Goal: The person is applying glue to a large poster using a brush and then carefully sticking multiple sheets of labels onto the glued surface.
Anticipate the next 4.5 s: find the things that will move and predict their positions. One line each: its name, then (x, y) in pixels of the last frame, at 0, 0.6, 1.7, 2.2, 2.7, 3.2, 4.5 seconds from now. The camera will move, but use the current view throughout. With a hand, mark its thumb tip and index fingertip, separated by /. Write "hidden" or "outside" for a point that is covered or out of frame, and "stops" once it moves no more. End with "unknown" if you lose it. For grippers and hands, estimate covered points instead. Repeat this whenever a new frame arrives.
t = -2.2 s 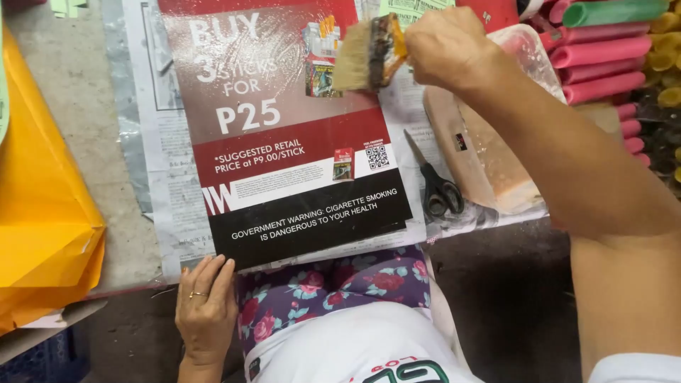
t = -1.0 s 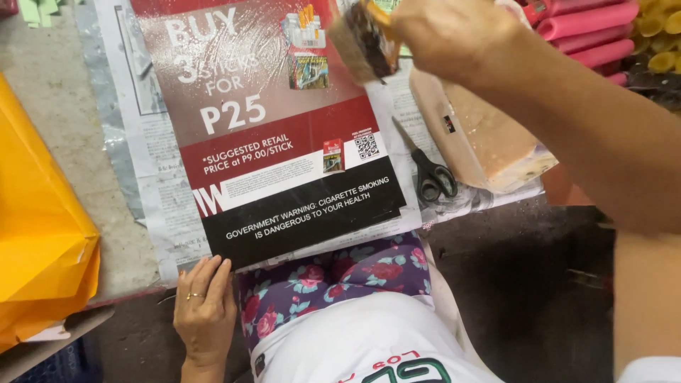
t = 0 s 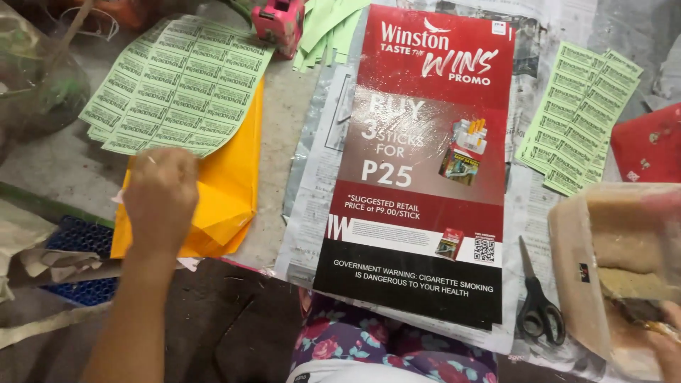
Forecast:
large green label sheet: (179, 87) (175, 72) (437, 39) (439, 47) (435, 51) stops
left hand: (192, 162)/(192, 167) (140, 126)/(152, 122) (364, 90)/(364, 80) (372, 65)/(375, 60) (391, 54)/(387, 45) (423, 54)/(409, 32) (372, 84)/(389, 34)
right hand: (643, 347)/(631, 331) (488, 289)/(484, 257) (517, 62)/(524, 50) (499, 66)/(508, 55) (484, 47)/(500, 26) (447, 43)/(468, 25) (450, 48)/(471, 24)

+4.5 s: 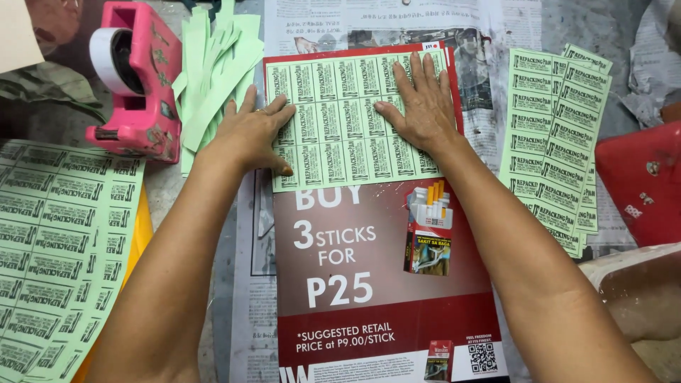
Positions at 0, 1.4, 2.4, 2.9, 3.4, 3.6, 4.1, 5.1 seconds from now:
large green label sheet: (51, 261) (51, 261) (28, 238) (31, 240) (30, 268) (54, 278) (52, 262) outside
large green label sheet: hidden hidden hidden hidden (115, 284) (89, 324) (83, 311) (30, 260)
left hand: (290, 175)/(294, 102) (125, 242)/(111, 234) outside outside outside outside outside outside
right hand: (377, 104)/(395, 61) (465, 185)/(464, 145) outside outside outside outside outside outside/(17, 337)

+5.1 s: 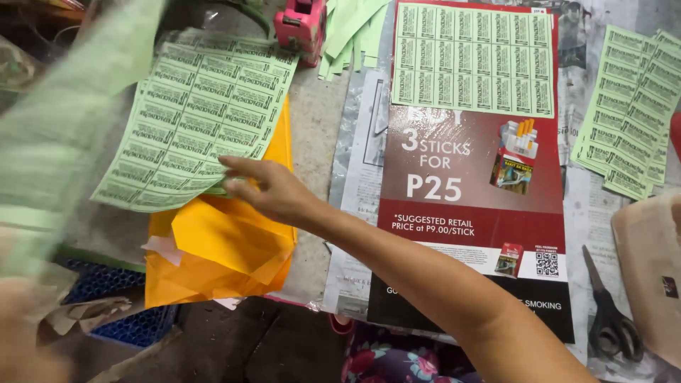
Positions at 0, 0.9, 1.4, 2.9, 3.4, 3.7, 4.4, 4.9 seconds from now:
large green label sheet: (69, 128) (219, 231) (326, 227) (473, 177) (469, 178) stops
left hand: (115, 273)/(117, 262) (155, 339)/(155, 307) unknown
right hand: (225, 185)/(219, 158) (318, 189)/(312, 189) (463, 223)/(449, 205) (489, 169)/(504, 137) (484, 173)/(500, 139) stops

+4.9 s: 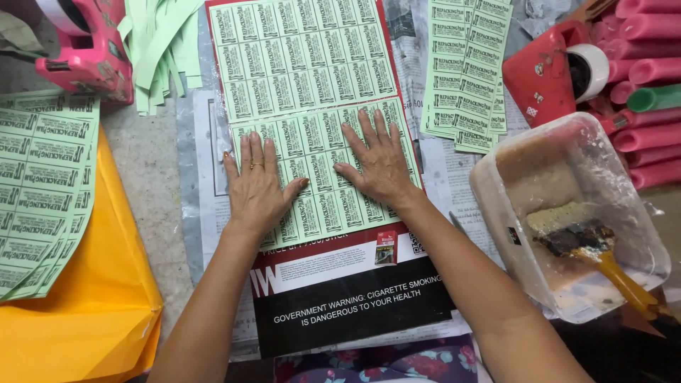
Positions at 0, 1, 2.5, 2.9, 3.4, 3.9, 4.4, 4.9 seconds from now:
narrow green label strip: (482, 72) (482, 72) (485, 72) (488, 72) (485, 68) (516, 62) (492, 65) (499, 62)
left hand: (305, 176)/(269, 141) (281, 208)/(261, 154) (209, 338)/(192, 312) (230, 334)/(215, 302) (229, 335)/(214, 304) (373, 234)/(375, 207) (490, 113)/(472, 77) (488, 114)/(479, 87)
right hand: (333, 166)/(343, 126) (346, 151)/(364, 113) (468, 140)/(486, 131) (455, 131)/(485, 128) (479, 107)/(477, 116) (540, 75)/(557, 21) (504, 78)/(494, 59) (486, 101)/(483, 77)

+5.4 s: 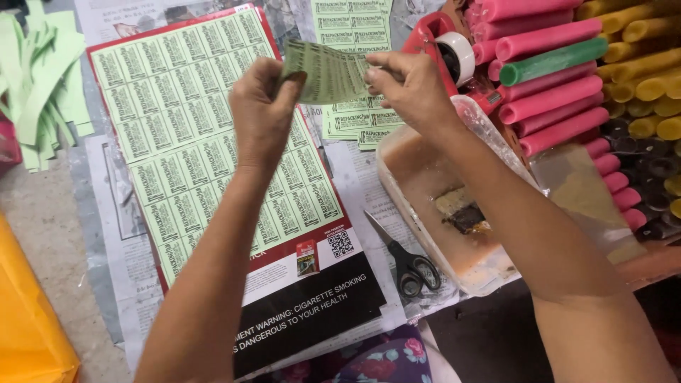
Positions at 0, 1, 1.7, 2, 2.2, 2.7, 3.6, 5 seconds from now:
narrow green label strip: (330, 74) hidden (254, 310) (249, 292) (251, 288) (248, 288) (253, 282) (237, 268)

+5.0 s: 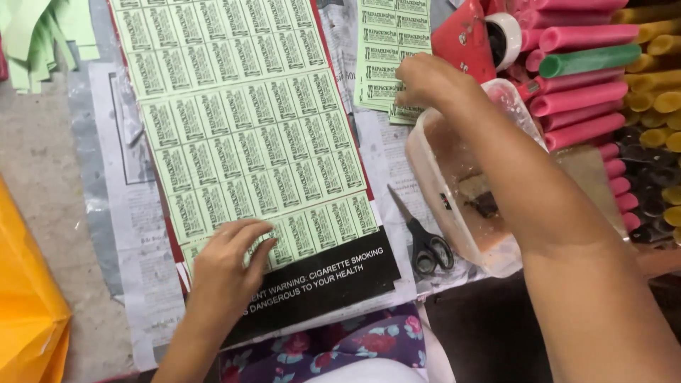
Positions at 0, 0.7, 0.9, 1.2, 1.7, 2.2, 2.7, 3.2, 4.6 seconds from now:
narrow green label strip: (411, 48) (413, 37) (416, 33) (411, 41) (408, 41) (407, 43) (415, 32) (455, 4) (286, 318)
left hand: (277, 243)/(274, 227) (397, 115)/(389, 105) (398, 112)/(392, 101) (401, 106)/(393, 95) (407, 99)/(398, 86) (408, 99)/(399, 84) (399, 106)/(391, 92) (378, 92)/(384, 104) (192, 333)/(187, 333)
right hand: (395, 103)/(410, 99) (407, 93)/(396, 68) (408, 88)/(402, 82) (416, 93)/(408, 92) (419, 92)/(409, 89) (419, 93)/(408, 88) (450, 41)/(437, 41) outside (377, 270)/(376, 243)

